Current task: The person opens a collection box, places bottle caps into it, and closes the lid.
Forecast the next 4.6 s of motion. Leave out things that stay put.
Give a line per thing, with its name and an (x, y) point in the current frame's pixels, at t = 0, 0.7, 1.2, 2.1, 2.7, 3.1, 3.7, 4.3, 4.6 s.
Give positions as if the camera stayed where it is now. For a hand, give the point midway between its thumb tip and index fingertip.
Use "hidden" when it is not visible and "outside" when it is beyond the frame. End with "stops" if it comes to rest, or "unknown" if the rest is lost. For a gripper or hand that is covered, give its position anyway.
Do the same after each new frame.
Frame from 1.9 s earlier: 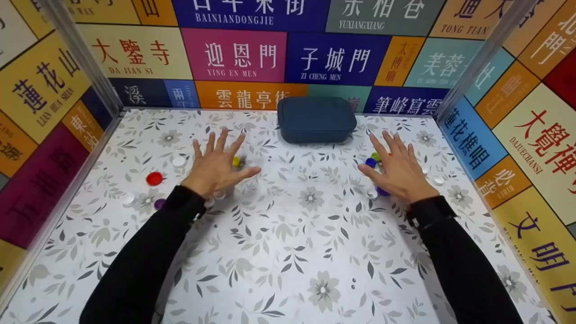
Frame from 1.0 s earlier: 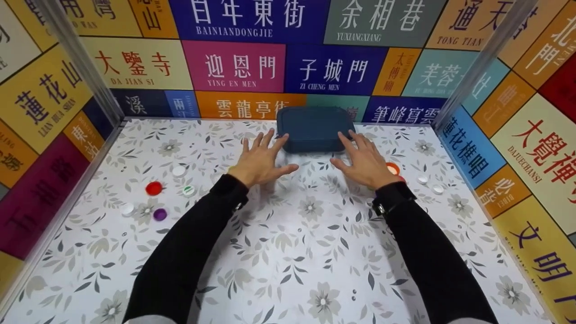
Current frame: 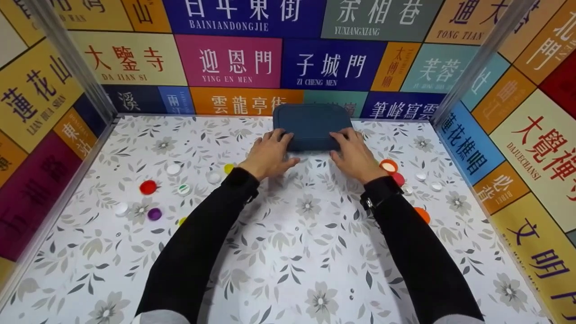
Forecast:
dark blue box base: (311, 140) (310, 148) (309, 155) (305, 170) (302, 180) (300, 184) stops
dark blue box lid: (311, 121) (310, 130) (309, 137) (305, 152) (302, 163) (300, 169) (297, 172) stops
left hand: (302, 143) (294, 147) (291, 152) (284, 167) (280, 178) (276, 184) (275, 177) (264, 159) (262, 162)
right hand: (337, 138) (336, 145) (333, 152) (337, 165) (339, 177) (338, 183) (337, 172) (342, 157) (343, 161)

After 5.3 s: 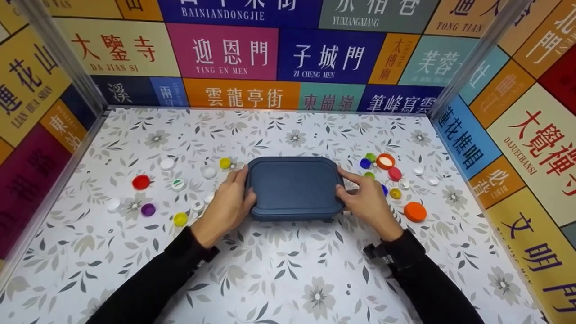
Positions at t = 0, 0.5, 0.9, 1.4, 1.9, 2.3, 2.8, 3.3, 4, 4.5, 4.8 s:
dark blue box lid: (294, 185) (294, 191) (292, 192) (294, 191) (295, 191) (295, 191) (295, 190) (297, 188) (298, 182) (298, 177) (297, 172)
left hand: (256, 171) (253, 178) (259, 179) (263, 192) (262, 194) (263, 193) (262, 194) (260, 193) (256, 184) stops
right hand: (342, 173) (342, 180) (339, 177) (305, 211) (305, 216) (304, 215) (304, 212) (308, 205) (314, 190) (312, 184) (321, 175)

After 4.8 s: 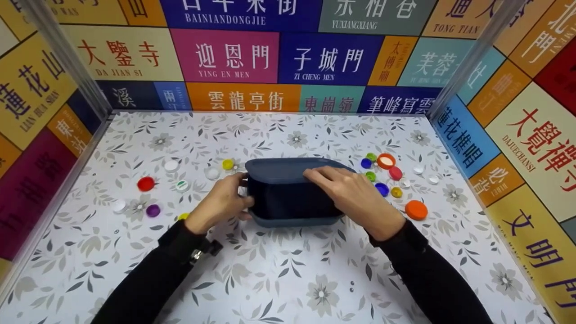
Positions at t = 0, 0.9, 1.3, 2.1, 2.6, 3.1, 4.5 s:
dark blue box lid: (300, 171) (316, 121) (326, 114) (333, 127) (330, 136) (325, 138) (325, 137)
right hand: (323, 174) (347, 124) (354, 117) (353, 126) (350, 136) (355, 141) (365, 130)

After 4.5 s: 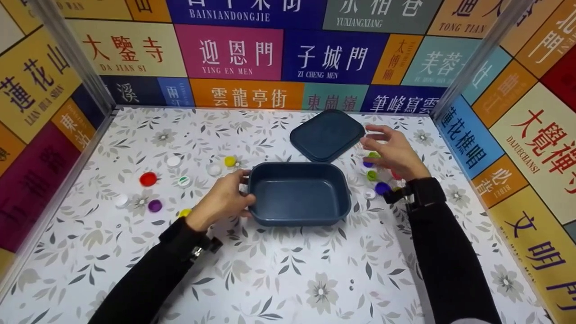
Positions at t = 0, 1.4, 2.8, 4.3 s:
orange cap with white liner: hidden (388, 157) (351, 158) (315, 198)
right hand: (368, 129) (386, 156) (350, 153) (314, 186)

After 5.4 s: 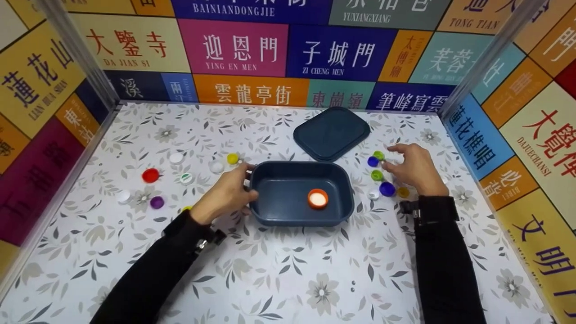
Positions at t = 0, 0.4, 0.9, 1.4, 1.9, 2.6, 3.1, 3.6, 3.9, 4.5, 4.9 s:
pink bottle cap: (402, 172) (402, 172) (402, 170) (403, 166) (392, 155) (347, 166) (315, 188) (299, 203) stops
right hand: (389, 154) (398, 161) (401, 168) (400, 161) (390, 152) (345, 164) (315, 186) (300, 204) (299, 204) (296, 194) (304, 182)

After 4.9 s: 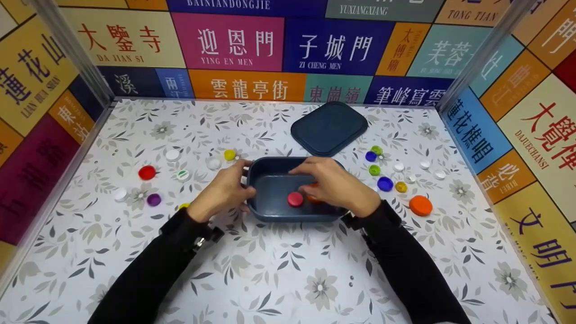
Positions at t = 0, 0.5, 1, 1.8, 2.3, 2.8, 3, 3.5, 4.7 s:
green bottle cap: (377, 149) (377, 149) (377, 149) (377, 149) (379, 150) (379, 145) (373, 143) (345, 146) (281, 189)
right hand: (301, 177) (335, 148) (373, 136) (379, 150) (380, 149) (378, 142) (375, 140) (346, 144) (285, 189)

